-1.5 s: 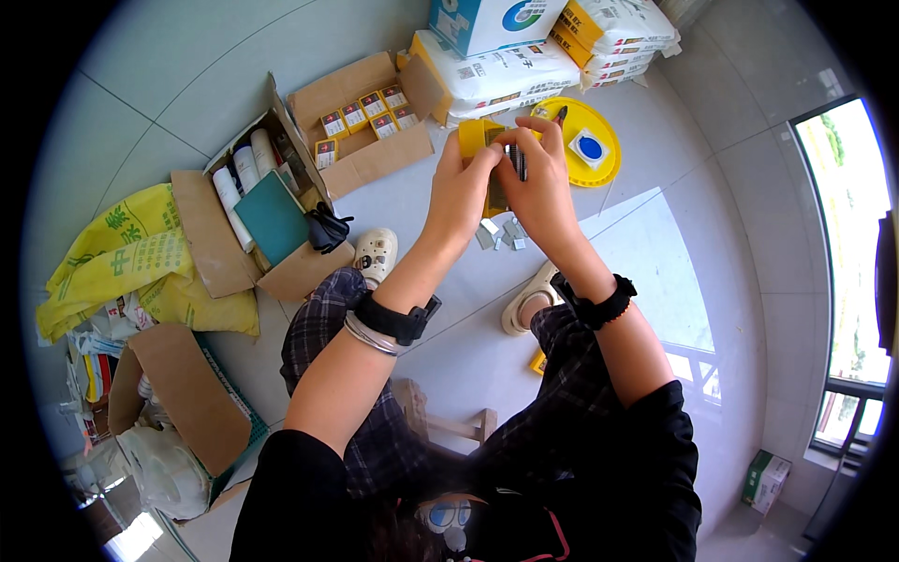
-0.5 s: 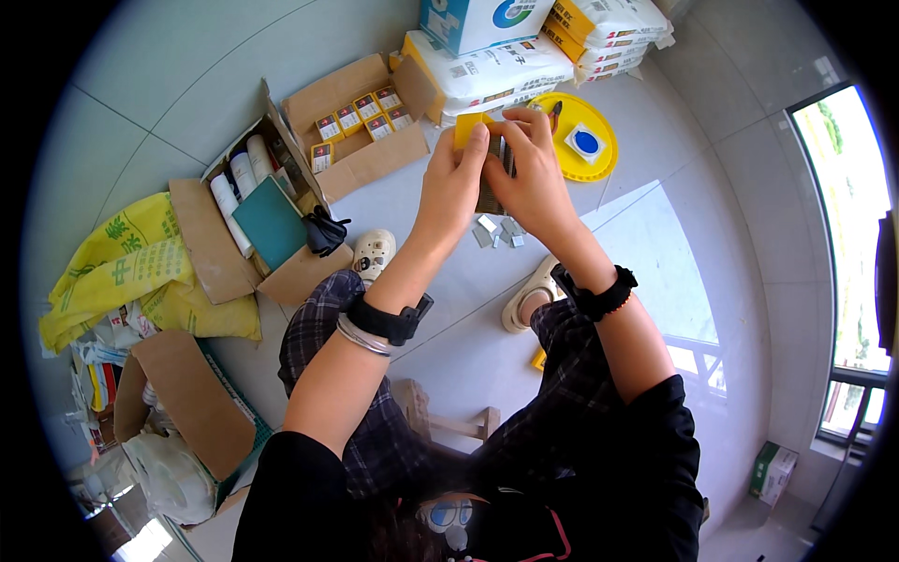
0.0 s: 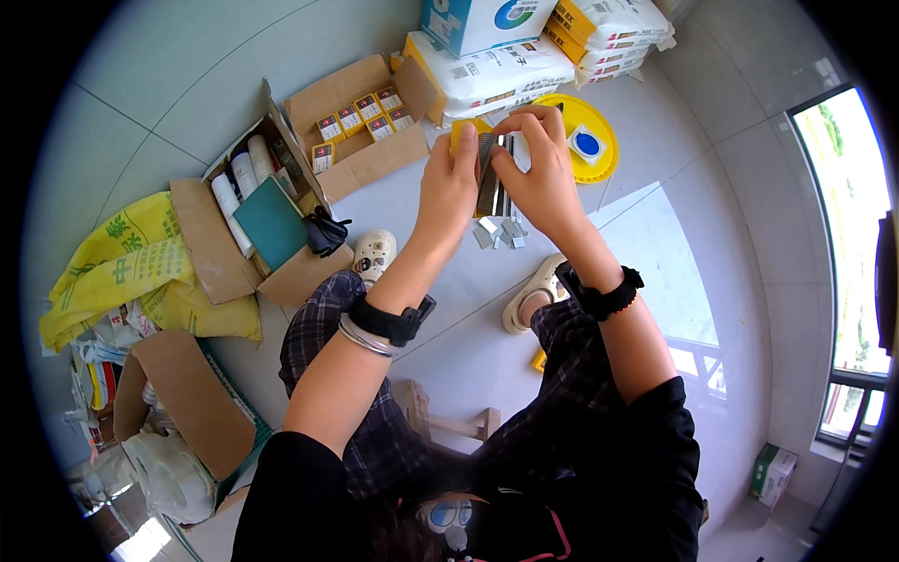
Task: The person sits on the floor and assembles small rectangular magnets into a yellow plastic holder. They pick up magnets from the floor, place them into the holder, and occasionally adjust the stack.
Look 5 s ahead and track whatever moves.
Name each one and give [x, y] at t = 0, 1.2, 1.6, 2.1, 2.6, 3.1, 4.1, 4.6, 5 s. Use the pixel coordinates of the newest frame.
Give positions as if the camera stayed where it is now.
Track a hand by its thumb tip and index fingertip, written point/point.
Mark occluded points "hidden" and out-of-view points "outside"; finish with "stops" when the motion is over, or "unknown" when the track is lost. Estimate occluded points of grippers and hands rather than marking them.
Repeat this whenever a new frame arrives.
left hand: [466, 125]/[477, 151] [474, 123]/[479, 147] [478, 125]/[479, 147] [473, 127]/[473, 145] [484, 131]/[478, 145] [466, 122]/[475, 145] [489, 134]/[476, 141] [496, 140]/[478, 143] [500, 143]/[483, 143]

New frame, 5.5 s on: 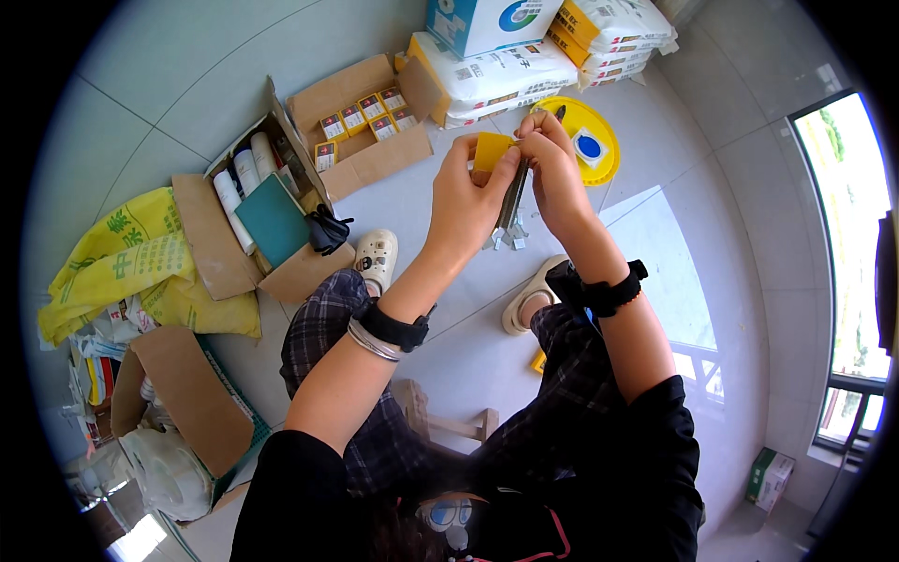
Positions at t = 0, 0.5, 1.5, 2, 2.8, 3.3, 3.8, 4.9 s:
yellow plastic holder: [492, 171] [487, 170] [454, 158] [461, 167] [470, 171] [463, 167] [467, 167] hidden
long ribbed silver metal strip: [515, 188] [512, 187] [504, 143] [509, 153] [482, 176] [476, 168] [482, 172] hidden
left hand: [510, 151]/[493, 147] [500, 142]/[485, 148] [437, 116]/[448, 119] [459, 111]/[468, 118] [464, 123]/[472, 125] [443, 116]/[458, 115] [437, 113]/[457, 112] [210, 213]/[232, 200]
right hand: [521, 145]/[521, 135] [530, 153]/[509, 139] [534, 118]/[528, 119] [544, 107]/[531, 112] [487, 152]/[494, 138] [479, 158]/[486, 173] [478, 147]/[482, 166] [531, 90]/[500, 89]

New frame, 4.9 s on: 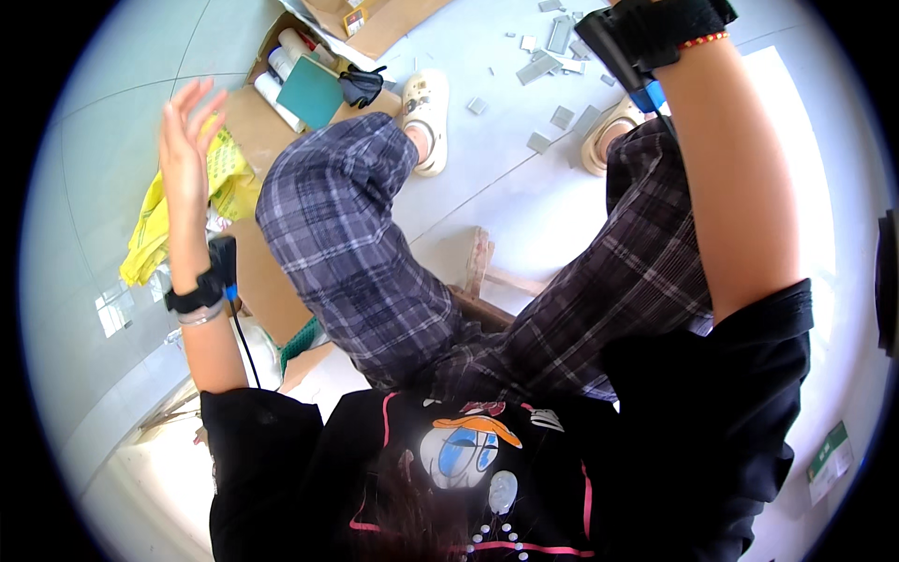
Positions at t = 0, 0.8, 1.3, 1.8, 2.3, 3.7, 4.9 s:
yellow plastic holder: hidden hidden [531, 98] [523, 115] stops
left hand: [169, 109]/[203, 87] [301, 242]/[304, 235] [435, 78]/[425, 73] [433, 32]/[415, 28] [413, 25]/[379, 10] [463, 114]/[460, 96] [466, 103]/[464, 87]

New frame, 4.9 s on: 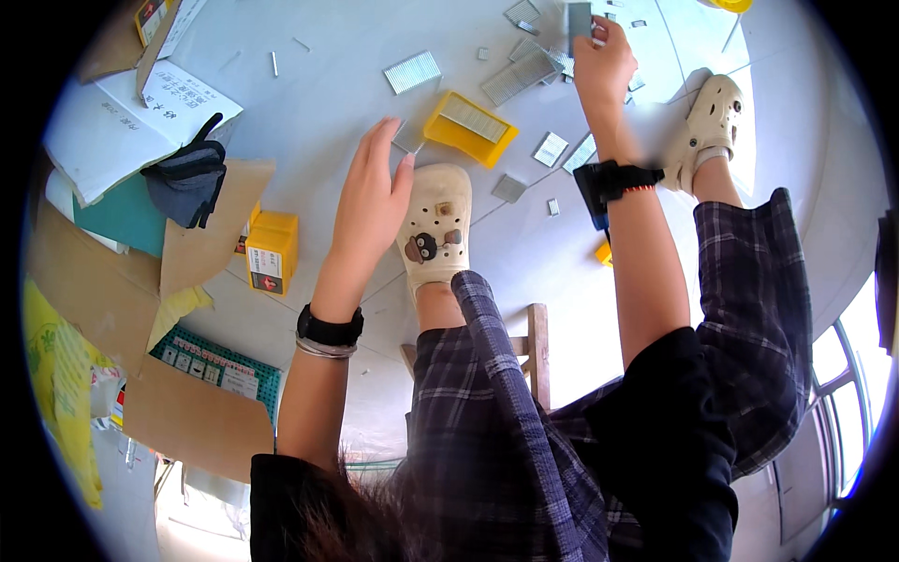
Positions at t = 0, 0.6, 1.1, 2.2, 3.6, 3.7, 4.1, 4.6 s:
yellow plastic holder: [469, 128] [469, 130] [421, 172] [791, 122] [837, 263] [788, 369] [842, 351] [822, 355]
long ribbed silver metal strip: [473, 118] [471, 119] [430, 166] hidden hidden [810, 468] [841, 444] [829, 442]
ribbed silver metal strip: [580, 27] [531, 125] [476, 124] hidden hidden hidden hidden hidden
left hand: [407, 157]/[395, 121] [432, 128]/[416, 124] [402, 149]/[396, 132] [328, 265]/[300, 226] unknown
right hand: [578, 34]/[592, 17] [542, 132]/[541, 111] [485, 138]/[469, 126] [823, 178]/[814, 133] [858, 379]/[862, 329] [846, 393]/[854, 341] unknown

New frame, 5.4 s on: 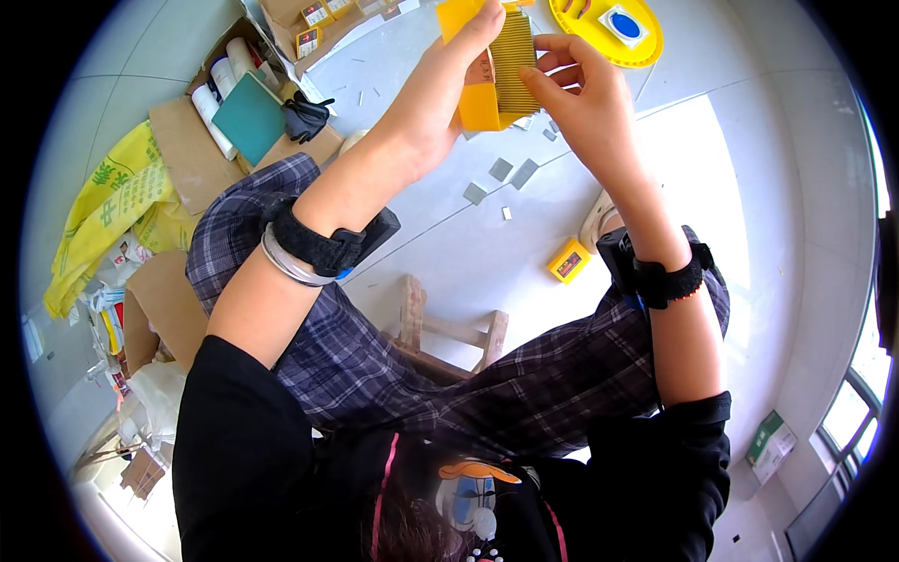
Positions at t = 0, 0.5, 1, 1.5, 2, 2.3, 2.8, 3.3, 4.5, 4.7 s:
yellow plastic holder: [489, 65] [482, 61] [477, 68] [497, 48] [482, 94] [398, 79] [363, 78] [396, 105] [387, 99] [397, 107]
long ribbed silver metal strip: [511, 65] [508, 61] [502, 68] [513, 68] [507, 89] [442, 57] [420, 74] [398, 92] [487, 240] [484, 239]
ribbed silver metal strip: [531, 63] [533, 38] [520, 68] [517, 78] [513, 89] [570, 147] [484, 232] [469, 230] stops
left hand: [476, 11]/[502, 20] outside/[513, 20] [460, 7]/[487, 17] outside outside/[512, 17] outside/[420, 2] [305, 40]/[365, 49] [377, 20]/[418, 47] [299, 130]/[321, 131] [297, 140]/[316, 140]
right hand: [525, 76]/[531, 49] [549, 55]/[560, 27] [532, 53]/[527, 61] [519, 34]/[524, 47] [560, 43]/[558, 40] [580, 145]/[591, 120] [491, 235]/[498, 230] [443, 68]/[458, 57] [512, 246]/[517, 242] [511, 248]/[515, 242]

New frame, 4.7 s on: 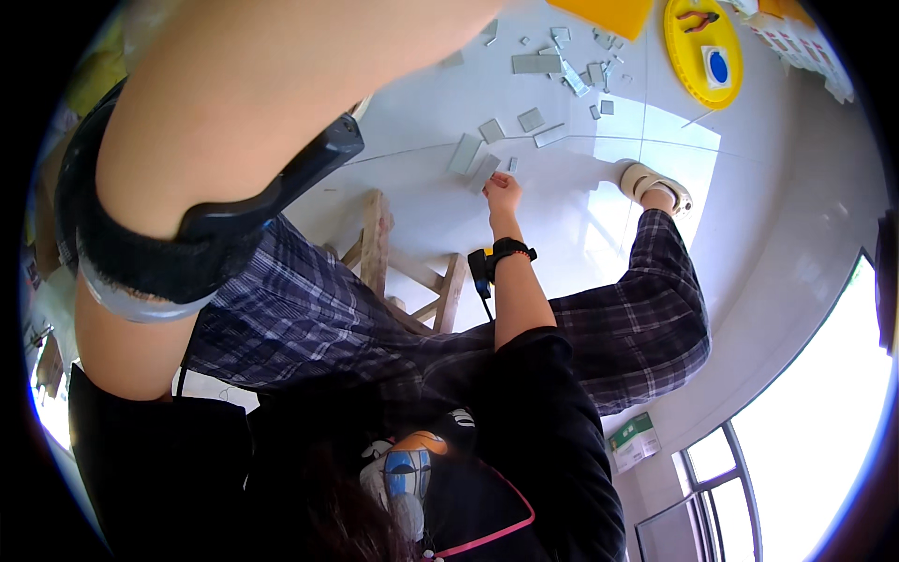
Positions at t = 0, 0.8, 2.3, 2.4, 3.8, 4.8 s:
yellow plastic holder: [607, 13] [414, 13] [626, 4] [634, 9] [650, 17] [479, 32]
ribbed silver metal strip: [551, 135] [555, 129] [810, 161] [808, 154] [673, 34] [491, 42]
right hand: [484, 180]/[489, 175] [523, 131]/[530, 143] [716, 127]/[711, 105] [704, 118]/[703, 97] [661, 103]/[649, 93] [534, 82]/[551, 87]

